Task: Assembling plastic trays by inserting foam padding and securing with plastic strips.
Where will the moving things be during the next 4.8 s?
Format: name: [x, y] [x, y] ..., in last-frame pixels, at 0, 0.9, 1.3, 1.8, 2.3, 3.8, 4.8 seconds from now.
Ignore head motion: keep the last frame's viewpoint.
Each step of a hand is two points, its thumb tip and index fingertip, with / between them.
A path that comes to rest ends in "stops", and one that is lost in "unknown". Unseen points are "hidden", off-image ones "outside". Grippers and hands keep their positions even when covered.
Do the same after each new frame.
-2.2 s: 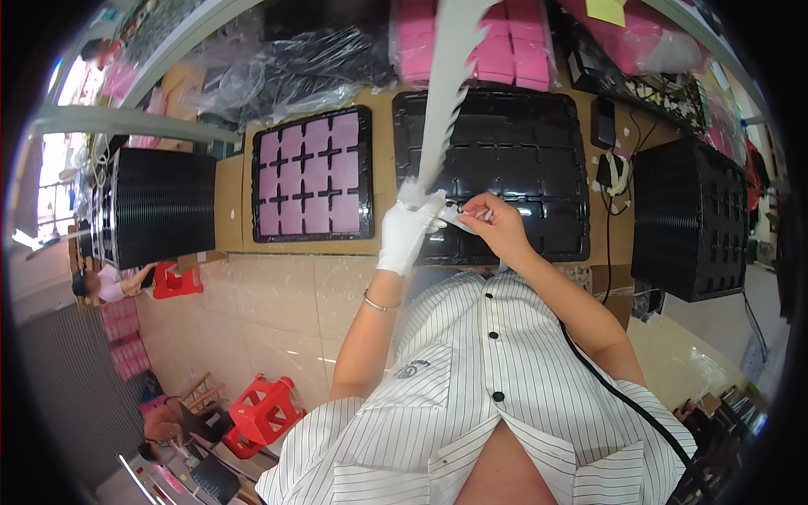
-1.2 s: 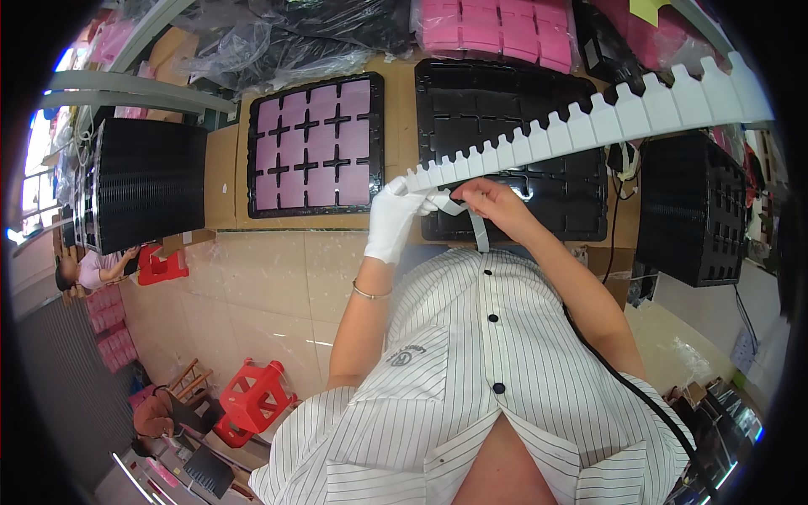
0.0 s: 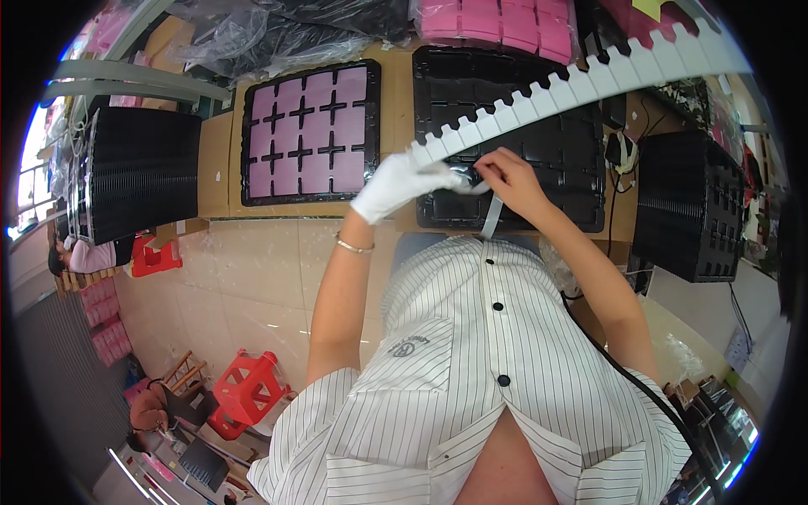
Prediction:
white notched adhesive tab strip: [543, 104] [623, 128] [648, 140] [630, 113] [577, 70] [657, 143] [686, 117]
pink foam sheet: [496, 23] [496, 23] [496, 23] [496, 23] [496, 23] outside [518, 19]
left hand: [449, 184]/[449, 180] [498, 182]/[496, 182] [535, 176]/[529, 182] [525, 165]/[519, 174] [527, 171]/[521, 182] [528, 237]/[537, 225] [470, 51]/[466, 62]
right hand: [481, 178]/[480, 172] [632, 267]/[636, 269] [537, 198]/[537, 189] [575, 196]/[579, 194] [572, 192]/[579, 194] [525, 48]/[521, 36] [588, 49]/[582, 47]

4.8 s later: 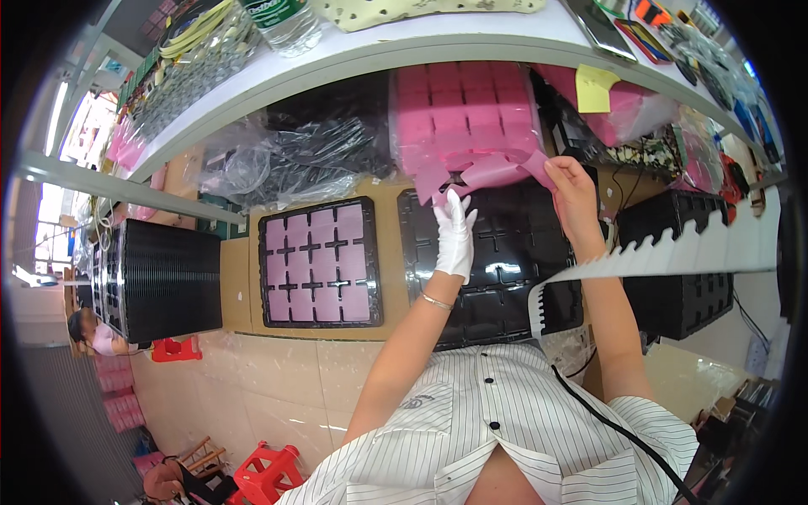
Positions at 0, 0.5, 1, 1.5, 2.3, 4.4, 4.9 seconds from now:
white notched adhesive tab strip: [612, 266] [612, 266] [612, 266] [612, 266] [612, 266] [612, 266] [547, 271]
black plastic tray: [492, 259] [492, 259] [492, 259] [492, 259] [494, 259] [317, 260] [317, 263]
pink foam sheet: [480, 158] [494, 227] [492, 265] [494, 265] [495, 260] [314, 261] [316, 263]
left hand: [444, 193]/[445, 193] [435, 249]/[440, 249] [438, 308]/[411, 289] [435, 285]/[422, 268] [433, 291]/[436, 273] [379, 265]/[354, 245] [491, 301]/[493, 304]
right hand: [547, 165]/[542, 164] [568, 222]/[570, 214] [554, 300]/[568, 284] [561, 268]/[571, 253] [556, 272]/[554, 255] [583, 299]/[589, 280] [515, 316]/[510, 311]

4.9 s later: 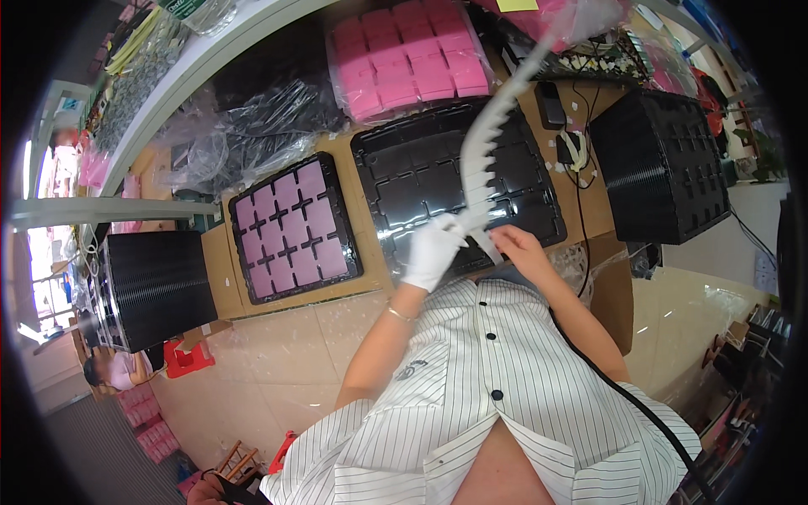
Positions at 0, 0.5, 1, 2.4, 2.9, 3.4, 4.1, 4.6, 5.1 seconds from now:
white notched adhesive tab strip: [480, 141] [431, 138] [441, 142] [435, 83] [443, 85] [499, 120] [497, 117] [505, 124] [491, 125]
left hand: [464, 225]/[468, 228] [398, 222]/[400, 219] [369, 224]/[372, 222] [366, 156]/[368, 155] [369, 149]/[367, 145] [412, 135]/[412, 136] [415, 151]/[416, 154] [418, 157]/[420, 155] [405, 167]/[407, 170]
right hand: [495, 239]/[489, 236] [439, 250]/[438, 245] [399, 152]/[404, 147] [411, 161]/[407, 157] [413, 154]/[407, 149] [433, 145]/[432, 142] [500, 113]/[503, 110] stops

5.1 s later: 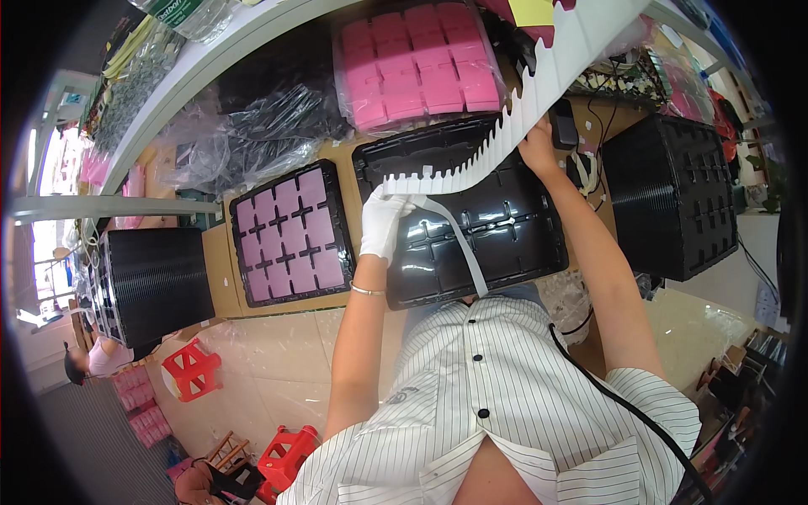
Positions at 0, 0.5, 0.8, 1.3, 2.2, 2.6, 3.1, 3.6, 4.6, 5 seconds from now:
white notched adhesive tab strip: [495, 151] [503, 162] [523, 175] [541, 207] [500, 178] [467, 172] [475, 203] [467, 176] [519, 187] [447, 177]
left hand: [405, 184]/[408, 187] [406, 192]/[407, 195] [431, 227]/[432, 224] [427, 249]/[427, 241] [413, 251]/[415, 254] [393, 266]/[395, 260] [371, 276]/[373, 271] [388, 270]/[388, 262] [426, 245]/[416, 243] [417, 257]/[411, 250]
right hand: [510, 133]/[514, 131] [502, 146]/[506, 143] [464, 153]/[461, 143] [440, 169]/[444, 158] [427, 266]/[426, 257] [421, 282]/[419, 276] [426, 266]/[432, 260] [425, 281]/[422, 279] [440, 267]/[441, 266] [431, 289]/[422, 275]

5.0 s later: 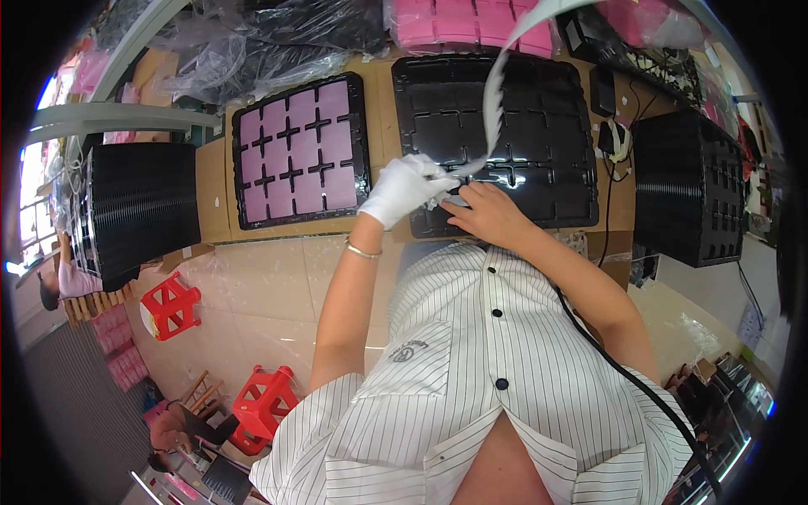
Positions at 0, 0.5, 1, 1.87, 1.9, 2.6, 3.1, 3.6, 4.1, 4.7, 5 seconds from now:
white notched adhesive tab strip: [494, 107] [541, 113] [566, 126] [567, 104] [569, 104] [599, 116] [586, 108] [538, 98] [540, 95] [546, 96] [544, 105]
left hand: [450, 184]/[442, 176] [443, 155]/[437, 163] [459, 154]/[456, 165] [454, 152]/[455, 159] [454, 152]/[455, 160] [474, 166]/[474, 174] [483, 174]/[480, 182] [488, 181]/[483, 187] [491, 187]/[485, 195] [489, 187]/[486, 190] [509, 199]/[501, 199]
right hand: [457, 222]/[449, 205] [468, 185]/[469, 175] [473, 189]/[476, 182] [498, 186]/[502, 182] [501, 184]/[505, 180] [564, 190]/[572, 188] [564, 188]/[569, 190] [570, 198]/[571, 197] [567, 187]/[573, 185] [561, 189]/[568, 188] [607, 214]/[609, 213]

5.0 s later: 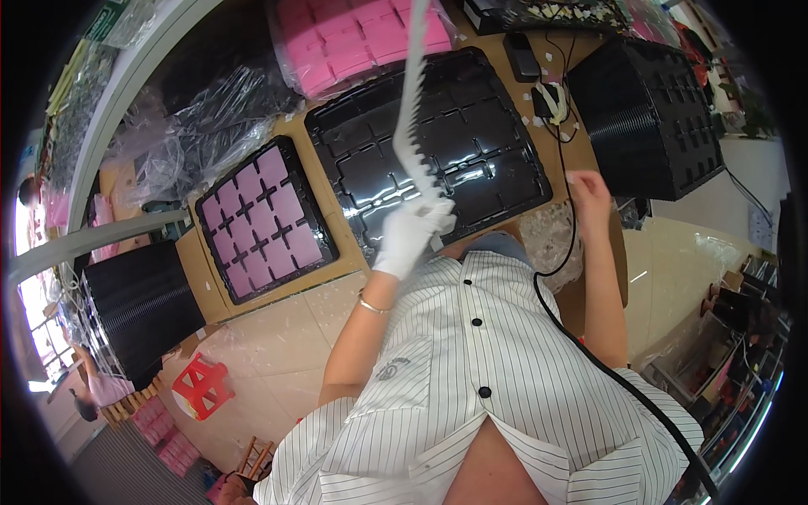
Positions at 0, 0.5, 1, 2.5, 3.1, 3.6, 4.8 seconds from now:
white notched adhesive tab strip: [407, 126] [594, 123] [562, 134] [528, 76] stops
pink foam sheet: [360, 37] [360, 37] [355, 17] [341, 28] [384, 88] [425, 147] [429, 152]
left hand: [452, 208]/[447, 209] [512, 231]/[510, 222] [461, 233]/[474, 220] [393, 97]/[377, 89] [347, 137]/[354, 134] [391, 222]/[357, 206] [364, 173]/[363, 157]
right hand: [568, 181]/[571, 179] [624, 197]/[628, 196] [407, 52]/[399, 39] outside [485, 67]/[476, 73] [518, 166]/[529, 165] [488, 117]/[484, 105]

